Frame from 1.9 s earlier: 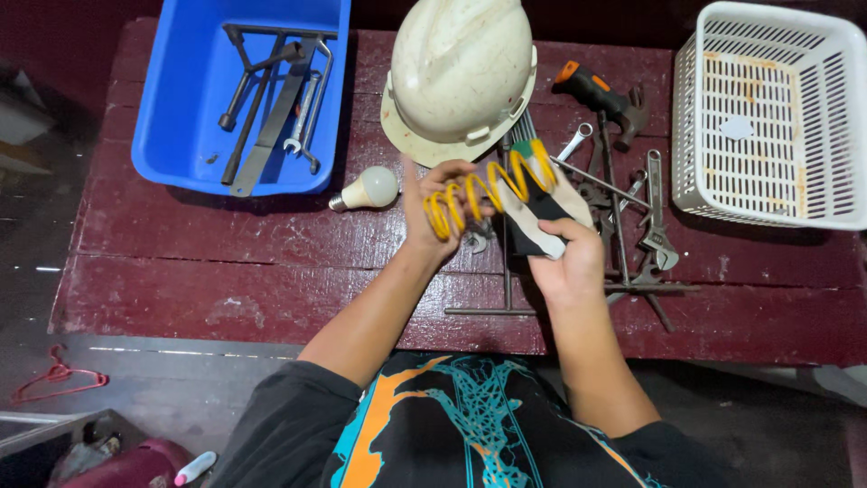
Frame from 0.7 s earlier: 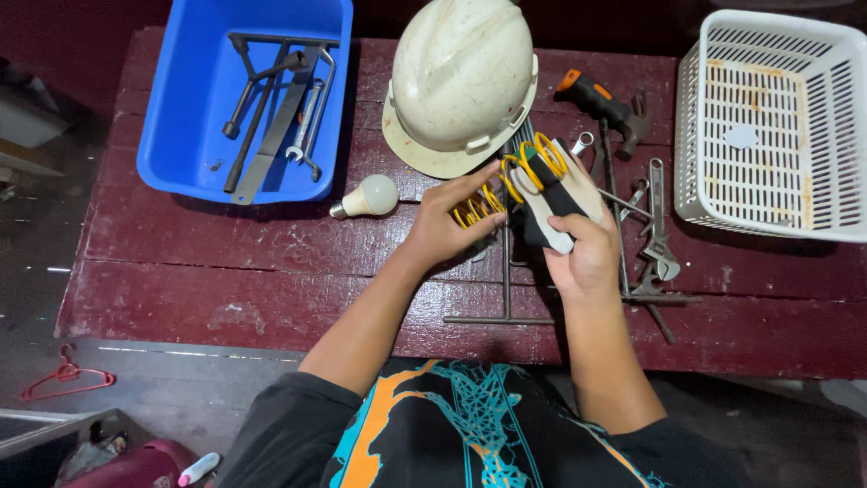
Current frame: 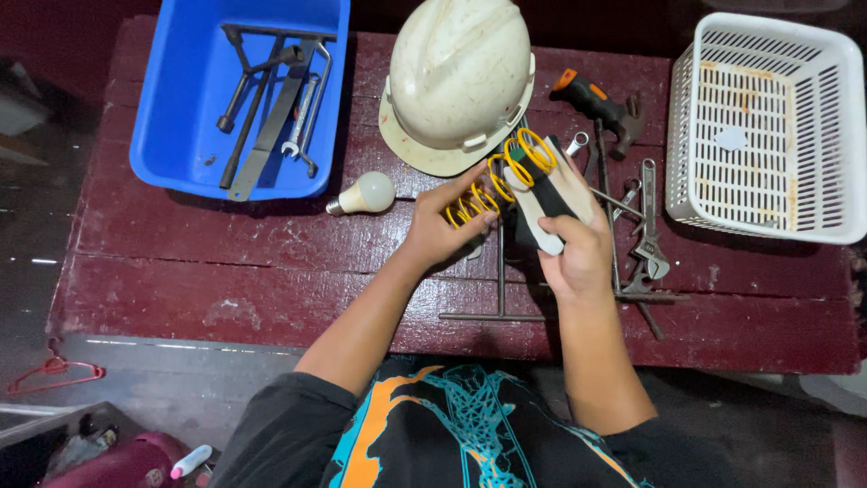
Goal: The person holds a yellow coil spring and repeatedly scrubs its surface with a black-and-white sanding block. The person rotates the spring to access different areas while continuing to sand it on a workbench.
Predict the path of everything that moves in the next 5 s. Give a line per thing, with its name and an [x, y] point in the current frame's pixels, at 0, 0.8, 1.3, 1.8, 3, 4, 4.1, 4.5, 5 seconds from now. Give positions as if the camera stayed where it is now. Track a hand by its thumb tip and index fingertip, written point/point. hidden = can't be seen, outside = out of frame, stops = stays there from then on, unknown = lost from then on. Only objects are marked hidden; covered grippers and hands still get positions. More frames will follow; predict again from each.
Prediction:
yellow coil spring: [501, 180] [462, 207] [433, 211] [455, 210] [456, 184] [457, 215] [466, 219] [438, 196] [447, 198]
black-and-white sanding block: [549, 198] [527, 197] [514, 278] [497, 286] [465, 230] [533, 198] [512, 181] [477, 284] [461, 269]
left hand: [493, 219]/[483, 163] [449, 213]/[461, 172] [436, 197]/[431, 178] [437, 172]/[460, 167] [426, 157]/[472, 162] [427, 177]/[467, 159] [444, 181]/[458, 154] [415, 157]/[417, 127] [396, 158]/[429, 129]
right hand: [545, 225]/[552, 152] [520, 224]/[535, 156] [521, 290]/[497, 242] [518, 297]/[484, 266] [478, 255]/[454, 218] [550, 228]/[524, 176] [535, 201]/[516, 146] [513, 290]/[459, 264] [491, 290]/[446, 257]

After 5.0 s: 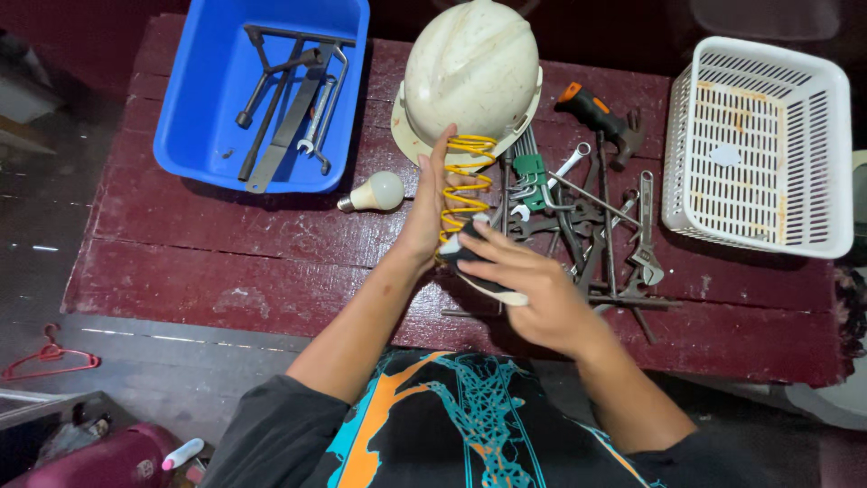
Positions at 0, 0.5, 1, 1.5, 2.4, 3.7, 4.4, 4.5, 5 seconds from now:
yellow coil spring: [466, 194] [457, 182] [471, 214] [475, 200] [512, 224] [511, 243] [504, 238] [506, 245] [495, 244]
black-and-white sanding block: [481, 262] [467, 235] [502, 206] [530, 214] [573, 243] [544, 257] [543, 246] [543, 248] [533, 247]
left hand: [420, 152]/[451, 126] [411, 146]/[443, 116] [460, 180]/[467, 136] [444, 157]/[474, 135] [490, 246]/[473, 202] [448, 235]/[450, 237] [445, 214]/[468, 231] [454, 216]/[474, 239] [442, 207]/[463, 234]
right hand: [509, 283]/[468, 249] [494, 263]/[455, 228] [507, 229]/[495, 175] [531, 242]/[533, 179] [575, 263]/[565, 218] [548, 276]/[544, 223] [545, 272]/[543, 208] [543, 273]/[543, 205] [531, 272]/[533, 204]

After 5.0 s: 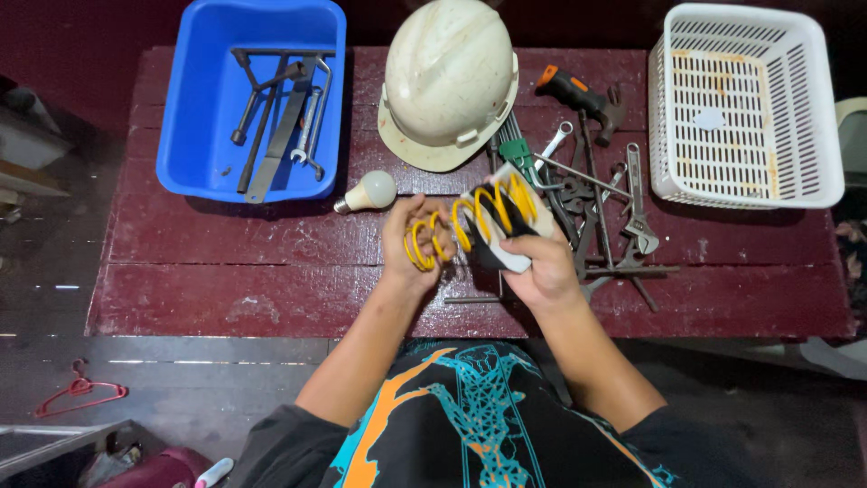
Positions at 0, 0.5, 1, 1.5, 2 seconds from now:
yellow coil spring: [470, 222] [473, 214] [465, 216] [469, 206] [444, 187]
black-and-white sanding block: [505, 221] [503, 212] [505, 225] [502, 213] [542, 190]
left hand: [416, 193]/[439, 216] [405, 202]/[443, 216] [431, 225]/[437, 224] [405, 185]/[436, 205] [374, 167]/[418, 189]
right hand: [505, 244]/[501, 180] [503, 242]/[501, 177] [506, 246]/[495, 185] [500, 238]/[498, 178] [535, 222]/[549, 152]

